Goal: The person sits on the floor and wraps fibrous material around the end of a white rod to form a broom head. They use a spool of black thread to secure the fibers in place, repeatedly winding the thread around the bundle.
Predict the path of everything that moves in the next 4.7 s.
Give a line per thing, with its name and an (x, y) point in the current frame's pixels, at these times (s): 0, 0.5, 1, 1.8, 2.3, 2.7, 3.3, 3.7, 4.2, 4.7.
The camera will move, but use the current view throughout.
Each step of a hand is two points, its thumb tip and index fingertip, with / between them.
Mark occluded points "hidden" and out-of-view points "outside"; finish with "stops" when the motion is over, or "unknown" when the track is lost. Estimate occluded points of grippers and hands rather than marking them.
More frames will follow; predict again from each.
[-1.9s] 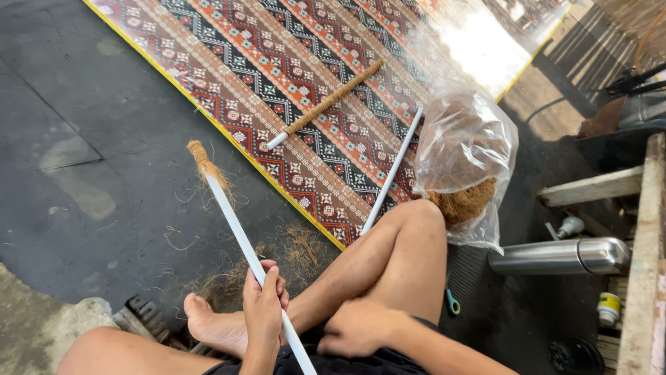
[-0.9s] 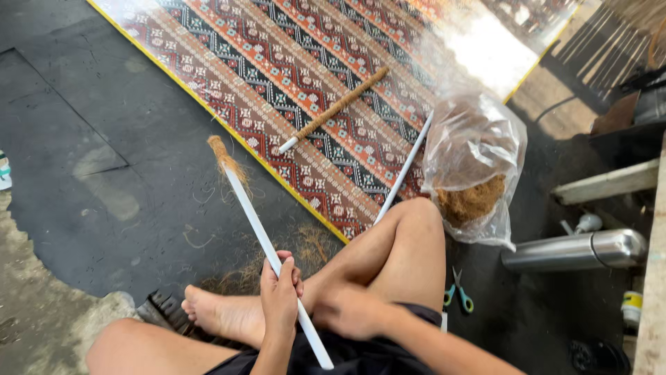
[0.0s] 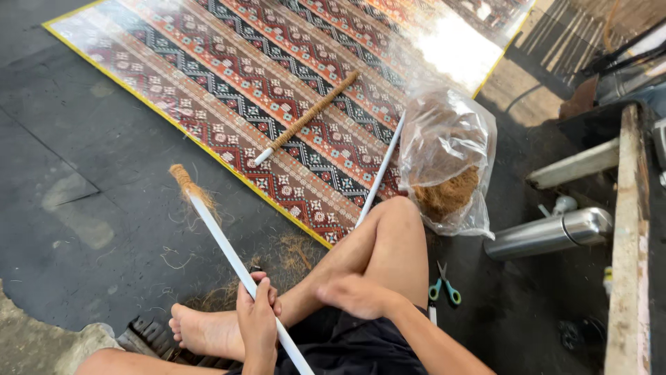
white rod with fiber-wrapped tip: (243, 275) (241, 275) (235, 281) (245, 279) (245, 278) (241, 277) (235, 277) (234, 272) (249, 273) (317, 273)
left hand: (265, 280)/(265, 276) (266, 281)/(265, 279) (260, 285)/(258, 282) (264, 283)/(263, 281) (266, 282)/(266, 280) (265, 285)/(264, 282) (261, 282)/(260, 279) (258, 278)/(259, 276) (272, 278)/(270, 275) (336, 287)/(310, 267)
right hand: (322, 295)/(318, 293) (362, 242)/(389, 213) (341, 286)/(364, 237) (362, 366)/(336, 347) (388, 247)/(395, 212) (383, 329)/(357, 316) (355, 293)/(335, 278) outside (314, 288)/(310, 286) (298, 262)/(293, 261)

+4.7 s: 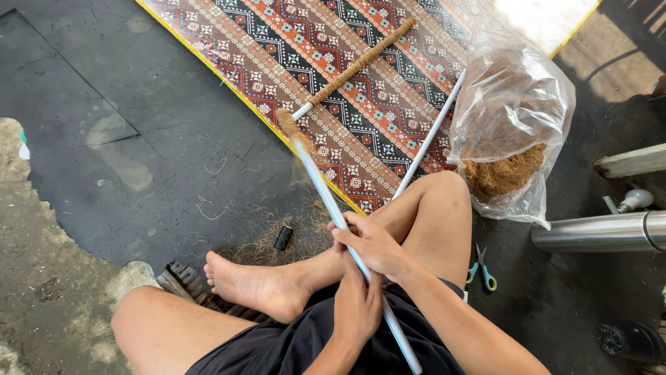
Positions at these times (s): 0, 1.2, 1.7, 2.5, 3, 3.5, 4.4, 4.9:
white rod with fiber-wrapped tip: (351, 244) (410, 207) (426, 175) (346, 245) (344, 238) stops
black thread spool: (283, 237) (176, 265) (165, 261) (267, 238) stops
handful of brown coconut fiber: hidden hidden hidden hidden hidden hidden (534, 160) (521, 165)
left hand: (375, 265)/(347, 239) (195, 243)/(199, 255) (178, 236)/(182, 245) (283, 230)/(269, 223) (280, 217)/(264, 205) (284, 212)/(272, 202) (280, 217)/(270, 206) (276, 222)/(268, 210)
right hand: (335, 232)/(329, 230) (396, 188)/(396, 195) (416, 160)/(415, 159) (344, 232)/(355, 238) (500, 166)/(496, 167) (476, 151)/(491, 153) (561, 152)/(565, 152) (533, 166)/(534, 162)

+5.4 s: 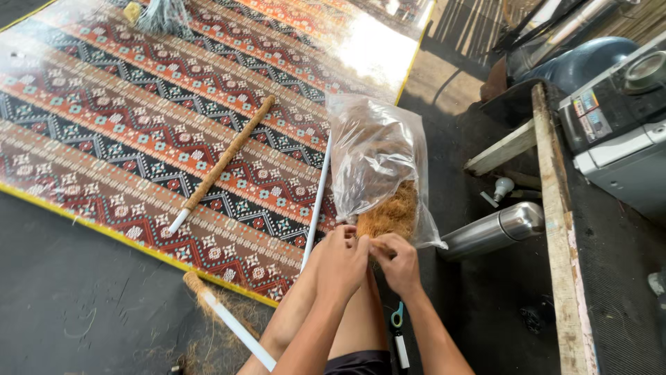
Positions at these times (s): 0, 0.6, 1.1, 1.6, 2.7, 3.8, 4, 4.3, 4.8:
handful of brown coconut fiber: (377, 226) (381, 235) (381, 230) (348, 232) (205, 348) (188, 359) (183, 358) (189, 353) (185, 357)
left hand: (362, 239)/(350, 231) (382, 225)/(376, 227) (374, 221)/(371, 224) (338, 232)/(347, 228) (194, 355)/(204, 340) (175, 364)/(182, 358) (164, 366)/(174, 360) (175, 356)/(192, 344) (179, 355)/(193, 352)
right hand: (371, 247)/(374, 241) (398, 227)/(383, 234) (385, 199)/(376, 197) (415, 201)/(416, 207) (211, 343)/(206, 343) (187, 363)/(188, 358) (191, 345)/(192, 345) stops

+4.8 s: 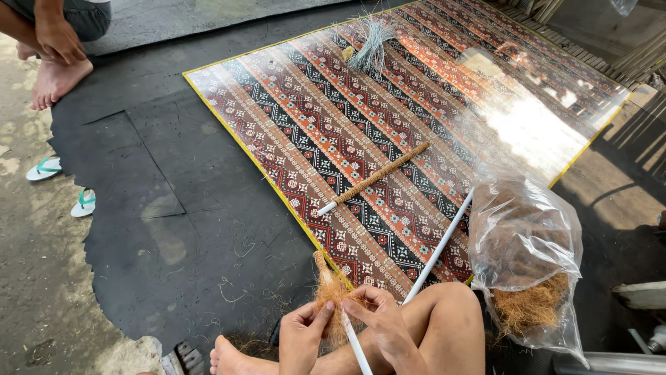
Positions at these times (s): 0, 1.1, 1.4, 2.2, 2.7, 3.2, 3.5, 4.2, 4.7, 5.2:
handful of brown coconut fiber: (335, 307) (323, 319) (319, 321) (307, 299) (318, 302) (317, 304) (317, 299) (331, 315) (337, 312) (355, 304)
left hand: (330, 303)/(336, 308) (318, 306)/(330, 306) (313, 306)/(327, 305) (294, 291)/(297, 282) (317, 301)/(325, 288) (322, 311)/(330, 296) (301, 309)/(321, 304) (307, 304)/(324, 298) (318, 308)/(324, 295) (324, 311)/(317, 294)
right hand: (346, 303)/(345, 302) (333, 300)/(322, 287) (342, 318)/(319, 292) (336, 337)/(317, 311) (333, 291)/(330, 269) (315, 312)/(339, 265) (304, 319)/(336, 264) (364, 306)/(330, 288) (324, 316)/(319, 289) (359, 294)/(344, 288)

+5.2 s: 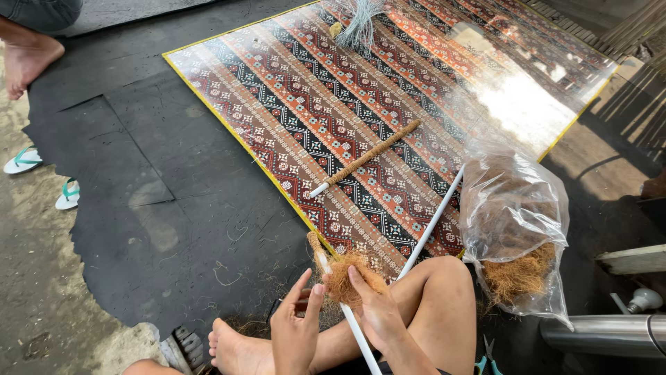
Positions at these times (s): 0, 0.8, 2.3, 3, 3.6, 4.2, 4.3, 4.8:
handful of brown coconut fiber: (350, 279) (342, 278) (349, 308) (344, 318) (348, 320) (344, 329) (342, 343) (348, 345)
left hand: (319, 288)/(312, 272) (314, 279)/(317, 288) (347, 317)/(311, 259) (330, 301)/(328, 262) (354, 325)/(321, 264) (334, 320)/(362, 299) (337, 329)/(364, 306) (333, 330)/(356, 308)
right hand: (354, 270)/(338, 265) (341, 285)/(333, 272) (337, 308)/(324, 303) (335, 313)/(325, 314) (336, 315)/(328, 321) (332, 336)/(321, 322) (329, 344)/(320, 328) (339, 335)/(323, 323)

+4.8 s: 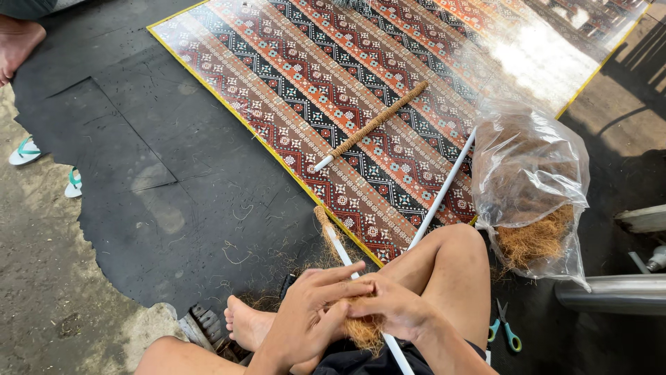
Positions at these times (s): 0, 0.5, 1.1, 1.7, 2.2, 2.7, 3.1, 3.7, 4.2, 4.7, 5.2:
white rod with fiber-wrapped tip: (362, 292) (362, 292) (362, 292) (362, 292) (362, 292) (362, 292) (362, 292) (352, 284) (359, 256) (356, 279) (375, 307)
black thread spool: (287, 285) (287, 285) (287, 285) (287, 285) (287, 285) (305, 260) (317, 243) (323, 207) (349, 179) (359, 196) (390, 221)
handful of brown coconut fiber: (360, 321) (354, 312) (349, 288) (352, 307) (316, 326) (269, 316) (258, 324) (284, 320) (285, 269) (336, 258) (343, 292)
left hand: (343, 307)/(367, 284) (353, 293)/(357, 265) (332, 273)/(342, 269) (346, 299)/(361, 299) (311, 324)/(321, 313) (264, 314)/(268, 308) (255, 322)/(258, 311) (280, 315)/(280, 307) (286, 268)/(279, 270) (297, 230)/(306, 189) (352, 247)/(357, 227)
right hand: (351, 310)/(333, 299) (342, 308)/(326, 302) (360, 281)/(342, 255) (346, 290)/(323, 288) (331, 278)/(314, 270) (275, 287)/(292, 268) (304, 248)/(309, 246) (301, 215)/(312, 218) (323, 177)/(325, 187) (315, 208)/(316, 206) (336, 233)/(346, 231)

